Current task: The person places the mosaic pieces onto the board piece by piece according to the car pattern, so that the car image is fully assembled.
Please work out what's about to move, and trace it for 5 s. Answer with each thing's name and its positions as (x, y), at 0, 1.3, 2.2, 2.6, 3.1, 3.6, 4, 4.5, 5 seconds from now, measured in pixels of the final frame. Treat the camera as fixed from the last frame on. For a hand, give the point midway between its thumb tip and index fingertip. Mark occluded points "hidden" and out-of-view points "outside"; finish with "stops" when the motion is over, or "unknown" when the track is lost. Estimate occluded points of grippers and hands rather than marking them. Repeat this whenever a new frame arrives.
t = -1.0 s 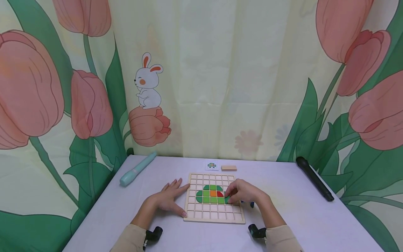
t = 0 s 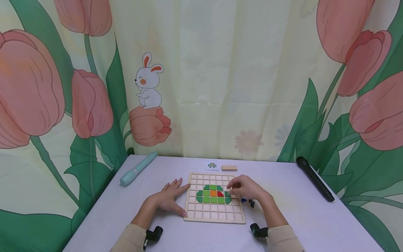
blue half-hexagon tile: (250, 200) (250, 199) (247, 194) (238, 187) (227, 185) (218, 193) (210, 202) (206, 207) (206, 207)
right hand: (230, 193) (254, 199) (248, 194) (239, 186) (230, 186) (218, 194) (211, 202) (208, 207) (207, 208)

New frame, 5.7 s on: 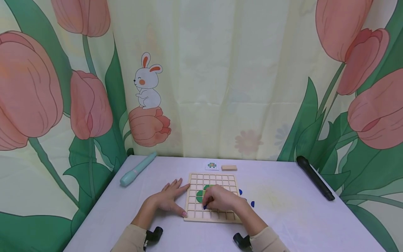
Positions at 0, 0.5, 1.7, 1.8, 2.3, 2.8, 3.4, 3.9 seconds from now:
right hand: (207, 208) (212, 199) (246, 195) (249, 198) (256, 206) (253, 205) stops

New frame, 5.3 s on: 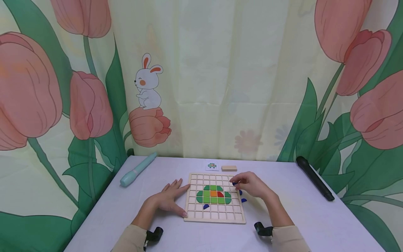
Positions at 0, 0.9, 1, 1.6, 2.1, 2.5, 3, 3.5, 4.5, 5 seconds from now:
blue half-hexagon tile: (234, 183) (215, 190) (214, 191) (208, 197) (208, 205) (207, 209) stops
right hand: (235, 185) (216, 191) (215, 192) (210, 196) (210, 206) (210, 208) stops

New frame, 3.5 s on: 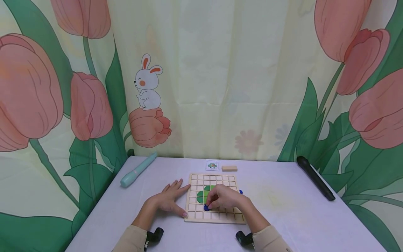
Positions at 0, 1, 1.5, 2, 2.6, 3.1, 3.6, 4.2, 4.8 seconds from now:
right hand: (210, 209) (211, 210) (210, 210) (217, 192) (234, 184) (242, 189) (243, 193) stops

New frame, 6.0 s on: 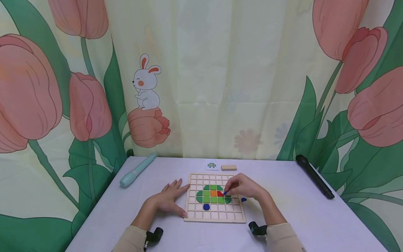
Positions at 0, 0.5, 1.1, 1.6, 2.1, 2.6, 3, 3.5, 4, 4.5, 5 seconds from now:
blue half-hexagon tile: (225, 194) (222, 203) (220, 207) stops
blue half-hexagon tile: (244, 200) (244, 200) (244, 200) (244, 200) (244, 200) (244, 200) (244, 200) (244, 200) (243, 200) (243, 199) (242, 190)
right hand: (227, 194) (225, 203) (222, 207) (222, 208) (222, 208) (223, 198) (231, 189) (240, 190) (245, 199) (246, 201) (245, 193)

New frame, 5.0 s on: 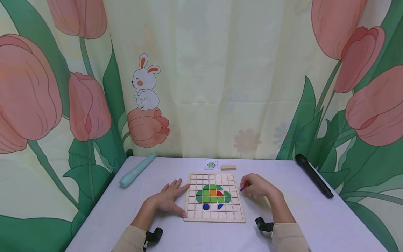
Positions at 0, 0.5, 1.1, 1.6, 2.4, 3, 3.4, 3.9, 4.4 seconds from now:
blue half-hexagon tile: (242, 189) (233, 188) (227, 192) (224, 193) (222, 208) stops
right hand: (244, 192) (233, 192) (227, 194) (224, 195) (223, 207) (224, 208) (224, 208) (223, 207) (222, 203)

